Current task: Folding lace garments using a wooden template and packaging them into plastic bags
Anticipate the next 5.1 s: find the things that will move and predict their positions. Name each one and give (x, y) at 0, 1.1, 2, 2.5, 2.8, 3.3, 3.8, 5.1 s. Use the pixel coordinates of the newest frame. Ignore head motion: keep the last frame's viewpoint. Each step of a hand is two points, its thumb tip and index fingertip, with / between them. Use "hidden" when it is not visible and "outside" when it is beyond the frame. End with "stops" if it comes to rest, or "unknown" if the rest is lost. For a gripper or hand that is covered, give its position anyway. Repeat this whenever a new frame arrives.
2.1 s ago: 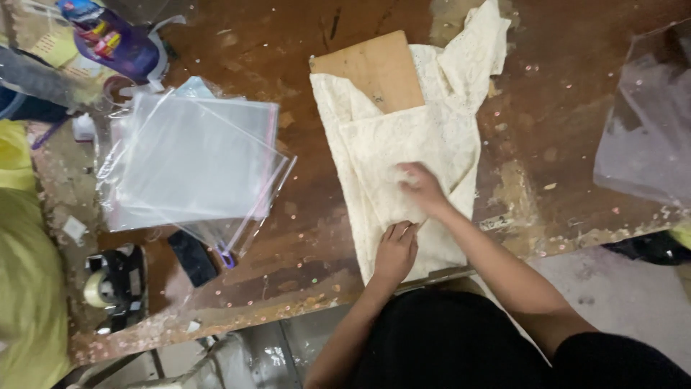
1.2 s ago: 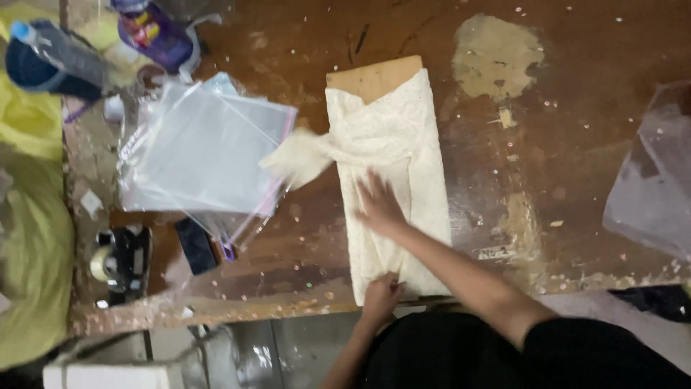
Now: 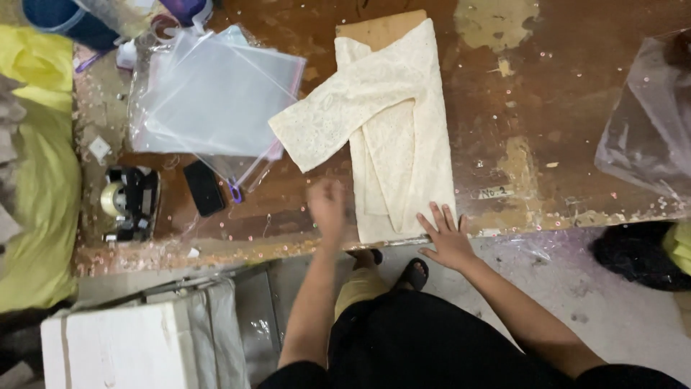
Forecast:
cream lace garment: (391, 132) (354, 113) (368, 103) (377, 82) (371, 91) (375, 97) (373, 115) (354, 68)
wooden template board: (381, 31) (337, 21) (347, 16) (347, 16) (347, 16) (347, 16) (347, 16) (340, 14)
left hand: (337, 186)/(327, 182) (274, 166)/(272, 168) (408, 51)/(397, 29) (411, 69)/(408, 50) (379, 79)/(372, 61) (364, 95)/(359, 73) (337, 199)/(355, 179) (318, 53)/(306, 57)
right hand: (420, 249)/(417, 215) (342, 53)/(362, 28) (375, 129)/(382, 89) (367, 96)/(378, 92) (360, 95)/(371, 89) (407, 142)/(403, 120) (432, 172)/(415, 157) (384, 48)/(394, 53)

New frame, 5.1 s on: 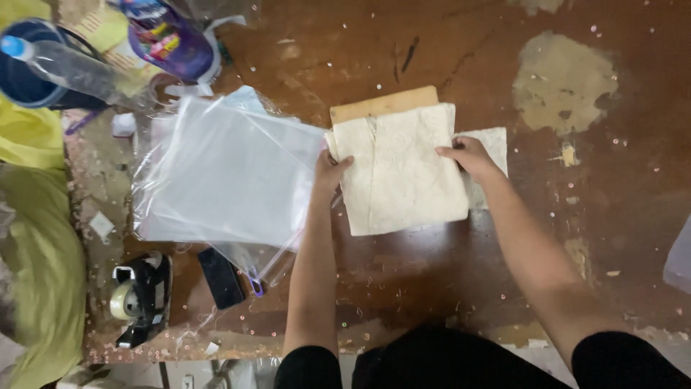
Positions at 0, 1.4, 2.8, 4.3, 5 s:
cream lace garment: (399, 170) (431, 252) (433, 252) (450, 298) (448, 302)
wooden template board: (385, 108) (449, 297) (598, 221) stops
left hand: (358, 156)/(341, 150) (401, 298)/(391, 287) (449, 248)/(454, 228) (425, 317)/(400, 298) (358, 300)/(355, 291)
right hand: (437, 151)/(447, 151) (496, 260)/(494, 248) (442, 317)/(441, 316) (473, 270)/(485, 248) (439, 290)/(457, 272)

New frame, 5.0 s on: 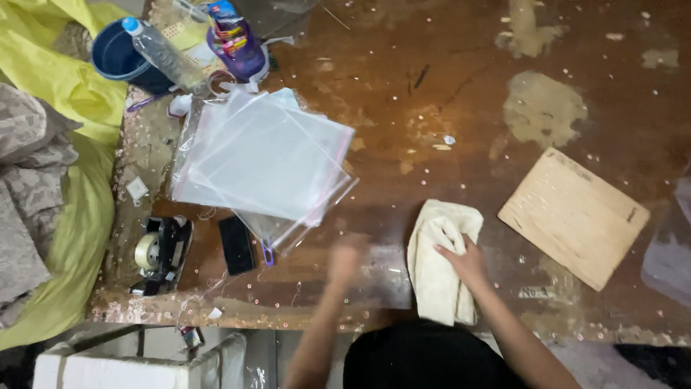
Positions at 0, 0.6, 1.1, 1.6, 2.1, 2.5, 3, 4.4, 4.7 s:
cream lace garment: (443, 259) (443, 252) (468, 259) (527, 317) (495, 309) (462, 272) (479, 266) (474, 250) (477, 253)
clear plastic bag: hidden (267, 150) (371, 214) (390, 225) (431, 228) (431, 238) (479, 247) (474, 250) (482, 254)
left hand: (363, 252)/(360, 246) (298, 207)/(295, 205) (404, 237)/(404, 222) (445, 269)/(451, 253) (477, 286)/(493, 285) (516, 315)/(527, 294) (420, 238)/(413, 225) (446, 240)/(433, 221) (450, 244)/(427, 224)
right hand: (435, 244)/(451, 236) (435, 238)/(461, 230) (470, 250)/(488, 250) (524, 302)/(547, 300) (476, 307)/(482, 281) (471, 281)/(477, 256) (476, 263)/(503, 244) (456, 288)/(458, 270) (457, 317)/(449, 282)

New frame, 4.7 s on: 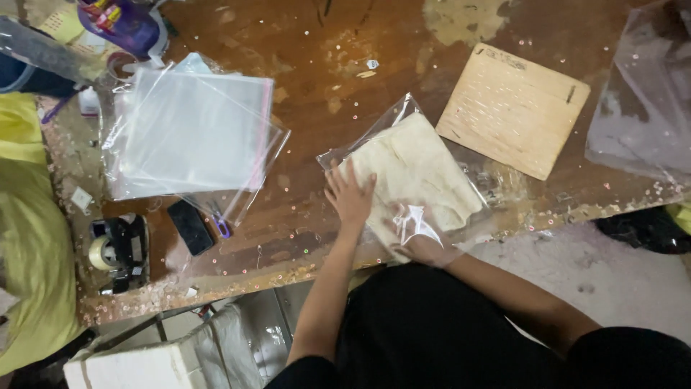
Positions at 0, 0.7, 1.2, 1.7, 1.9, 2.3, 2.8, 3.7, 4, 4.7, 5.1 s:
cream lace garment: (410, 182) (409, 186) (407, 188) (389, 153) (380, 161) (358, 104) (364, 148) (360, 160) stops
clear plastic bag: (408, 182) (408, 183) (406, 184) (392, 148) (384, 163) (364, 111) (372, 150) (377, 161) (377, 160) (366, 160) (365, 155)
left hand: (376, 179)/(353, 165) (379, 220)/(348, 206) (393, 234)/(380, 227) (441, 190)/(433, 159) (384, 212)/(359, 186) (337, 205)/(326, 170) (341, 230)/(353, 209) (344, 237)/(350, 235) (346, 232)/(356, 235) (327, 222)/(336, 233) (319, 234)/(321, 218)
right hand: (393, 247)/(381, 217) (422, 230)/(433, 202) (438, 237)/(441, 220) (410, 218)/(389, 221) (417, 229)/(415, 231) (412, 184)/(422, 170) (398, 207)/(405, 185) (354, 250)/(353, 242) (364, 257)/(365, 250) (559, 157)/(560, 152) (513, 178)/(516, 169)

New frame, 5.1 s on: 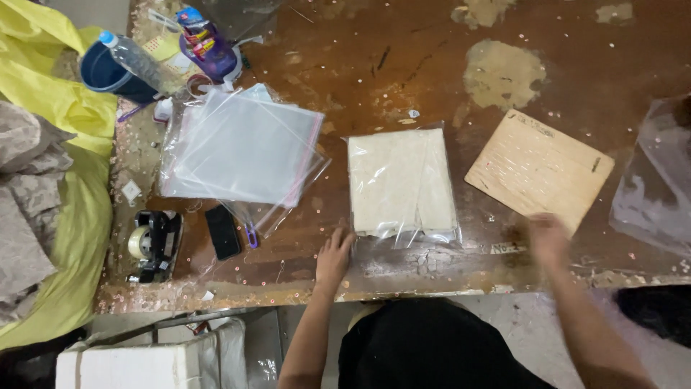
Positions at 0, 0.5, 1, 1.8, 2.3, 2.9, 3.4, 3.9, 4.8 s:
cream lace garment: (401, 182) (401, 182) (403, 201) (400, 192) (394, 206) (392, 194) (385, 162) (381, 131) (395, 143)
clear plastic bag: (402, 187) (403, 193) (403, 201) (401, 192) (394, 208) (394, 201) (391, 191) (388, 171) (396, 168)
left hand: (347, 253)/(351, 238) (352, 267)/(356, 264) (351, 245)/(349, 246) (386, 238)/(390, 233) (396, 232)/(389, 213) (394, 209)/(388, 189) (393, 195)/(384, 173) (391, 186)/(381, 166) (393, 186)/(387, 169)
right hand: (537, 231)/(541, 223) (466, 256)/(461, 252) (458, 234)/(460, 238) (409, 259)/(419, 231) (416, 263)/(412, 256) (400, 212)/(397, 192) (397, 200)/(396, 180) (394, 193)/(395, 173) (397, 193)/(400, 173)

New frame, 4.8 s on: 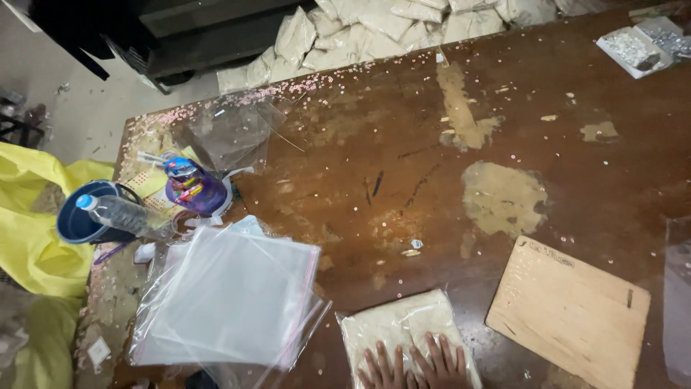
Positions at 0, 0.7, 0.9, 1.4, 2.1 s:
cream lace garment: (408, 341) (413, 372) (411, 377) (426, 181) hidden
clear plastic bag: (408, 341) (413, 372) (411, 377) (426, 181) hidden
left hand: (407, 369)/(398, 347) (407, 383)/(400, 358) (394, 379)/(398, 352) outside outside
right hand: (412, 373)/(413, 347) (416, 387)/(413, 360) outside/(403, 387) (410, 238)/(409, 227) outside

